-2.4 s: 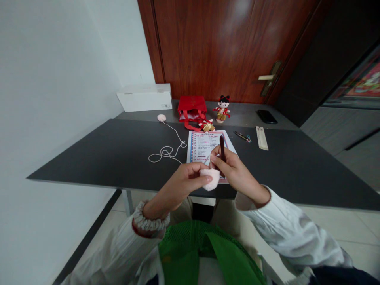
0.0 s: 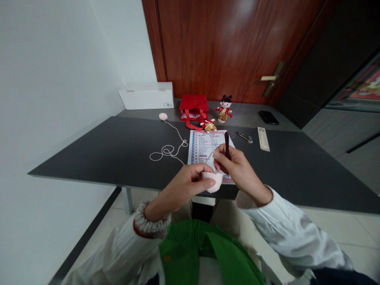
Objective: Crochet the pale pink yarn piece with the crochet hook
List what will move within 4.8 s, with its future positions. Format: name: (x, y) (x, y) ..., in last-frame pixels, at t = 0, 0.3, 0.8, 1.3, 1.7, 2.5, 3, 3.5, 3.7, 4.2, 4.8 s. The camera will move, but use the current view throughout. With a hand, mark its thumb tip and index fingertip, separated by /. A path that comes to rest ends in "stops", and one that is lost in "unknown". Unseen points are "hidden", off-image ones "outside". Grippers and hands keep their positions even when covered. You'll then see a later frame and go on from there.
pale pink crochet piece: (214, 181) (214, 184) (214, 187) (215, 185) (215, 183) (215, 182) (215, 182) (215, 182) (215, 182) (215, 182) (210, 175)
dark wooden-handled crochet hook: (227, 150) (237, 154) (228, 161) (229, 161) (230, 160) (232, 160) (230, 158) (230, 156) (231, 155) (231, 153) (241, 150)
right hand: (212, 151)/(217, 160) (217, 162)/(214, 160) (215, 177)/(216, 176) (214, 170)/(217, 175) (215, 167)/(218, 172) (216, 164)/(219, 170) (216, 162)/(218, 167) (215, 160)/(217, 165) (215, 159)/(217, 165) (215, 157)/(218, 162) (228, 146)/(230, 155)

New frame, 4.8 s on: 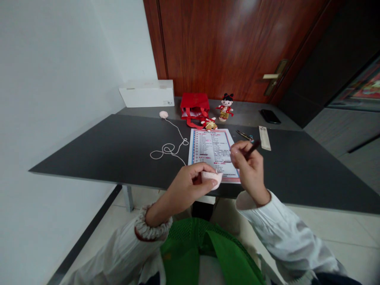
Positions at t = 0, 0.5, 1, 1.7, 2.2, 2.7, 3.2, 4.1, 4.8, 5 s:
pale pink crochet piece: (214, 179) (214, 184) (213, 186) (213, 186) (221, 187) (223, 183) (231, 194) (229, 200) stops
dark wooden-handled crochet hook: (248, 154) (273, 183) (271, 189) (268, 188) (253, 187) (245, 180) (251, 184) stops
left hand: (218, 183)/(218, 181) (215, 178)/(216, 184) (214, 176)/(214, 181) (214, 176)/(214, 182) (221, 187)/(224, 184) (223, 184)/(222, 179) (218, 169)/(222, 163) (214, 169)/(219, 173) (213, 165)/(213, 173) (208, 164)/(213, 163)
right hand: (234, 149)/(236, 158) (262, 167)/(252, 180) (252, 176)/(246, 185) (249, 175)/(244, 183) (238, 175)/(237, 183) (242, 171)/(237, 179) (248, 174)/(242, 182) (244, 181)/(239, 188) stops

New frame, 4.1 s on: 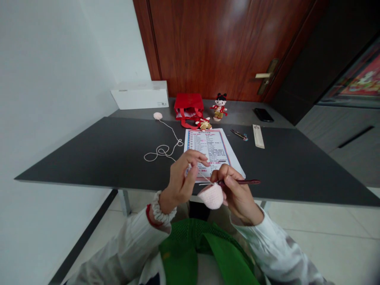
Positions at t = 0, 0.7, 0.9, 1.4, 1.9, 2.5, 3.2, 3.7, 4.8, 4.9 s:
pale pink crochet piece: (212, 196) (213, 194) (214, 194) (213, 186) (212, 184) (205, 181) (199, 166) (202, 166) (201, 172) (201, 172)
dark wooden-handled crochet hook: (232, 182) (232, 181) (232, 182) (238, 183) (237, 183) (246, 179) (241, 207) (237, 206) (245, 196) (247, 189)
left hand: (196, 166)/(202, 170) (197, 163)/(196, 171) (191, 162)/(195, 160) (212, 185)/(202, 147) (213, 181)/(204, 147) (207, 179)/(195, 145) (204, 175)/(200, 145) (207, 178)/(209, 156) (203, 175)/(194, 140) (204, 176)/(196, 141)
right hand: (226, 177)/(223, 184) (227, 174)/(225, 184) (228, 175)/(225, 184) (224, 174)/(225, 182) (222, 174)/(223, 182) (225, 175)/(231, 181) (218, 191)/(217, 198) (215, 190)/(214, 192) (220, 185)/(223, 189) (222, 181)/(225, 186)

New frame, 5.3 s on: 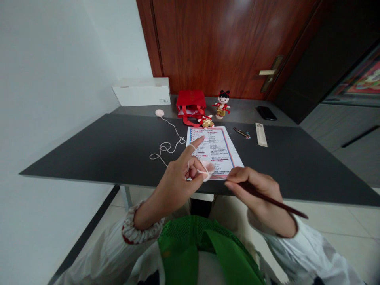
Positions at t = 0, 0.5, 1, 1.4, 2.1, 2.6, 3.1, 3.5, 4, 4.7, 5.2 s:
pale pink crochet piece: (205, 170) (207, 175) (211, 178) (210, 185) (206, 197) (203, 207) (211, 181) (213, 184) (211, 183) (211, 179) (213, 178)
dark wooden-handled crochet hook: (258, 195) (253, 177) (244, 192) (242, 194) (254, 190) (255, 192) (242, 175) (245, 177) (258, 186) (258, 205) (248, 206)
left hand: (206, 175)/(204, 139) (207, 177)/(206, 142) (213, 177)/(204, 143) (212, 180)/(211, 153) (208, 191)/(218, 167) (206, 200)/(221, 181) (213, 184)/(214, 153) (212, 186)/(217, 157) (212, 182)/(215, 155) stops
right hand: (227, 187)/(229, 191) (229, 178)/(236, 182) (220, 181)/(224, 184) (221, 185)/(224, 186) (231, 193)/(236, 192) (233, 200)/(238, 197) (229, 173)/(234, 177) (232, 174)/(238, 179) (232, 182)/(238, 187) (230, 192)/(233, 197) (225, 196)/(226, 198)

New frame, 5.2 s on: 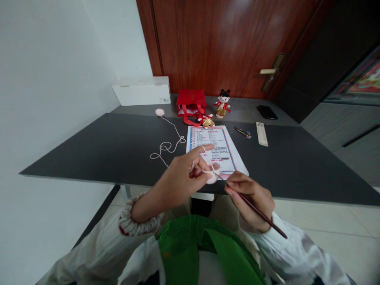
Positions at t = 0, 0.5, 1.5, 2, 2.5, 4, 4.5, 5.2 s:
pale pink crochet piece: (213, 174) (214, 183) (209, 184) (209, 178) (211, 184) (208, 183) (208, 187) (205, 198)
dark wooden-handled crochet hook: (248, 203) (244, 192) (254, 178) (258, 203) (239, 209) (252, 187) (254, 187) (254, 198)
left hand: (213, 177)/(216, 149) (217, 179)/(217, 155) (213, 182)/(214, 155) (213, 177)/(213, 151) (216, 181)/(216, 156) (212, 178)/(212, 153) (212, 183)/(215, 158) (209, 191)/(219, 172)
right hand: (225, 192)/(226, 194) (230, 186)/(234, 186) (231, 181)/(237, 183) (227, 190)/(229, 194) (218, 191)/(216, 195) (230, 183)/(234, 185) (231, 185)/(236, 187) (231, 201)/(235, 204)

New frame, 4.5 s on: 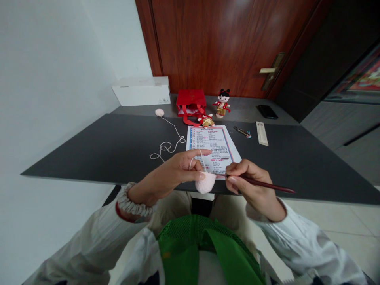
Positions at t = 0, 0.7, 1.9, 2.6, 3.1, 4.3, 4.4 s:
pale pink crochet piece: (205, 182) (202, 193) (207, 178) (207, 181) hidden (209, 178) (209, 179)
dark wooden-handled crochet hook: (251, 181) (251, 192) (240, 171) (230, 198) (247, 187) (241, 172) (243, 173)
left hand: (209, 178)/(212, 155) (206, 186)/(217, 168) (210, 175)/(212, 148) (213, 174)/(216, 153) unknown
right hand: (228, 180)/(233, 182) (228, 195)/(232, 198) (221, 167)/(227, 173) (212, 182)/(211, 183) (226, 184)/(230, 184) (228, 167)/(233, 174) (227, 168)/(233, 175)

